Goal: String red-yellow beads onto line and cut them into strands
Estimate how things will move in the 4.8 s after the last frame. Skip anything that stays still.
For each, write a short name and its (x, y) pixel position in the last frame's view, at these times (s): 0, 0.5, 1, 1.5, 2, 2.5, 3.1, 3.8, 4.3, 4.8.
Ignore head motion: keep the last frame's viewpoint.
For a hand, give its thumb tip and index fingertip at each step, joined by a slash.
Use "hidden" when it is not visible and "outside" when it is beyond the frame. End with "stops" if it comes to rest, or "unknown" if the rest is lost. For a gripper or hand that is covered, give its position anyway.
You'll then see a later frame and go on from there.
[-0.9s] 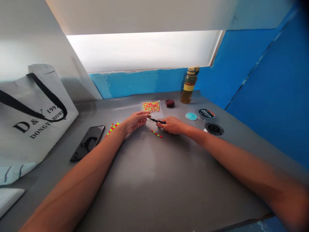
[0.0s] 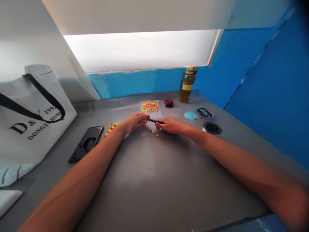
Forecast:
blue-handled cutting pliers: (157, 122) (157, 122) (159, 121) (153, 142) (153, 132) (149, 134) stops
short red-yellow bead strand on clear line: (155, 134) (155, 134) (155, 134) hidden hidden hidden (157, 130) (159, 128) (153, 129) (152, 128)
left hand: (149, 116)/(150, 117) (149, 117)/(150, 118) (145, 113)/(147, 113) (145, 109)/(146, 110) (147, 109)/(148, 111) (147, 108)/(148, 110) (149, 110)/(149, 111) (151, 114)/(150, 114) (152, 117)/(152, 117) (153, 122)/(153, 121)
right hand: (155, 125)/(159, 128) (156, 125)/(157, 127) (157, 129)/(155, 123) (156, 147)/(156, 137) (158, 137)/(156, 132) (152, 129)/(153, 119) (155, 125)/(152, 116) (156, 122)/(152, 119) (153, 120)/(154, 117) (152, 123)/(152, 124)

